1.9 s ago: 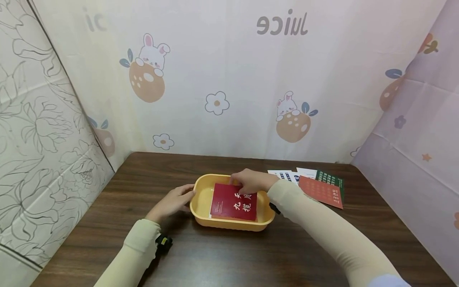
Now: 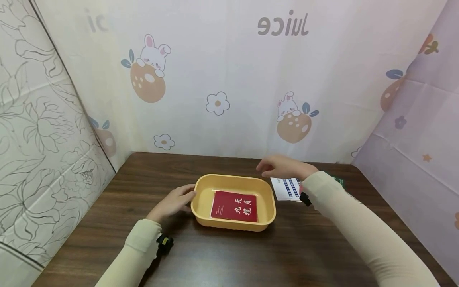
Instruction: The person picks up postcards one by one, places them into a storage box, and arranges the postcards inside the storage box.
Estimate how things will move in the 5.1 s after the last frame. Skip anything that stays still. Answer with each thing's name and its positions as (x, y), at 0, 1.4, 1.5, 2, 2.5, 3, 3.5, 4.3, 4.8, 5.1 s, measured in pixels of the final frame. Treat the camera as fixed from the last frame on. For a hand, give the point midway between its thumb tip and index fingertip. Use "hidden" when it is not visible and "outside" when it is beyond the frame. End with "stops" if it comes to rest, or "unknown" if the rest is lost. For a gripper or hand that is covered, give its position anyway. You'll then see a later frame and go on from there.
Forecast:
coral red postcard: hidden (320, 192) (320, 192) (320, 191) (320, 192) (322, 192) (321, 190) (314, 184) (301, 178) (294, 177)
right hand: (267, 175) (322, 185) (324, 186) (329, 190) (330, 189) (332, 183) (334, 178) (326, 171) (313, 166) (305, 166)

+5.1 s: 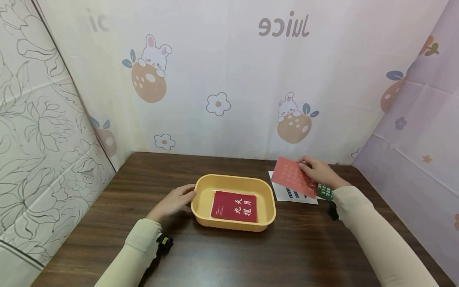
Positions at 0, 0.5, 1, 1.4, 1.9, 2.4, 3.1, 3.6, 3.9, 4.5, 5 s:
coral red postcard: (294, 178) (283, 179) (267, 183) (258, 184) (245, 188) (239, 195) (235, 203) (234, 205) stops
right hand: (305, 166) (290, 168) (275, 170) (268, 171) (256, 175) (250, 182) (247, 189) (245, 194) (244, 196) (245, 196) (248, 193)

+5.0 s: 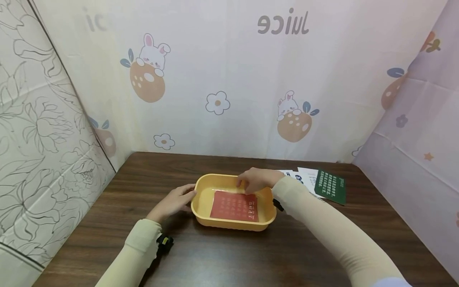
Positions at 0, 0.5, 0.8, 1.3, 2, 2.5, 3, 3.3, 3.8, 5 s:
white postcard with two blue text bands: (287, 173) (287, 173) (287, 173) (287, 173) (287, 173) (287, 173) (287, 185) stops
right hand: (248, 192) (251, 184) (260, 178) (274, 176) (294, 179) (297, 180) (298, 183) (298, 184) (298, 183) (303, 181)

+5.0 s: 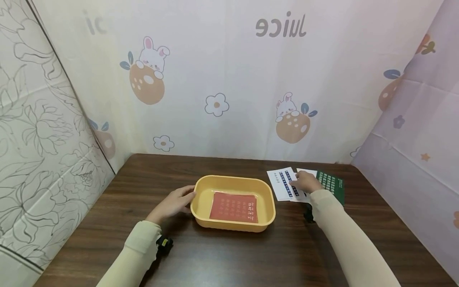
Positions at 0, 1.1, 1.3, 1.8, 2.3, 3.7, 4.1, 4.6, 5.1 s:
white postcard with two blue text bands: (285, 184) (285, 179) (287, 180) (286, 178) (281, 174) (254, 180) (243, 183) (237, 194) (234, 201)
right hand: (302, 182) (305, 170) (305, 169) (304, 166) (297, 162) (263, 164) (250, 168) (242, 179) (240, 188)

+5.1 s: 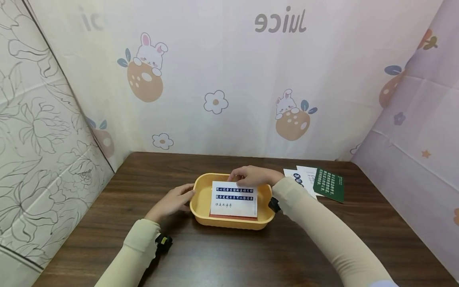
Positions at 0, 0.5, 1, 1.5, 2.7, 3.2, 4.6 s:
right hand: (239, 185) (240, 193) (241, 194) (241, 195) (271, 174) (292, 173) (314, 186)

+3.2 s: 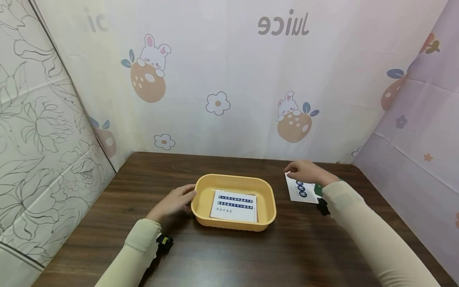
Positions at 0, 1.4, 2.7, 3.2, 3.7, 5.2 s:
white postcard with four blue circles: (301, 188) (301, 187) (301, 188) (299, 186) (301, 184) (282, 177)
right hand: (293, 175) (315, 188) (315, 189) (315, 188) (317, 178) (294, 166)

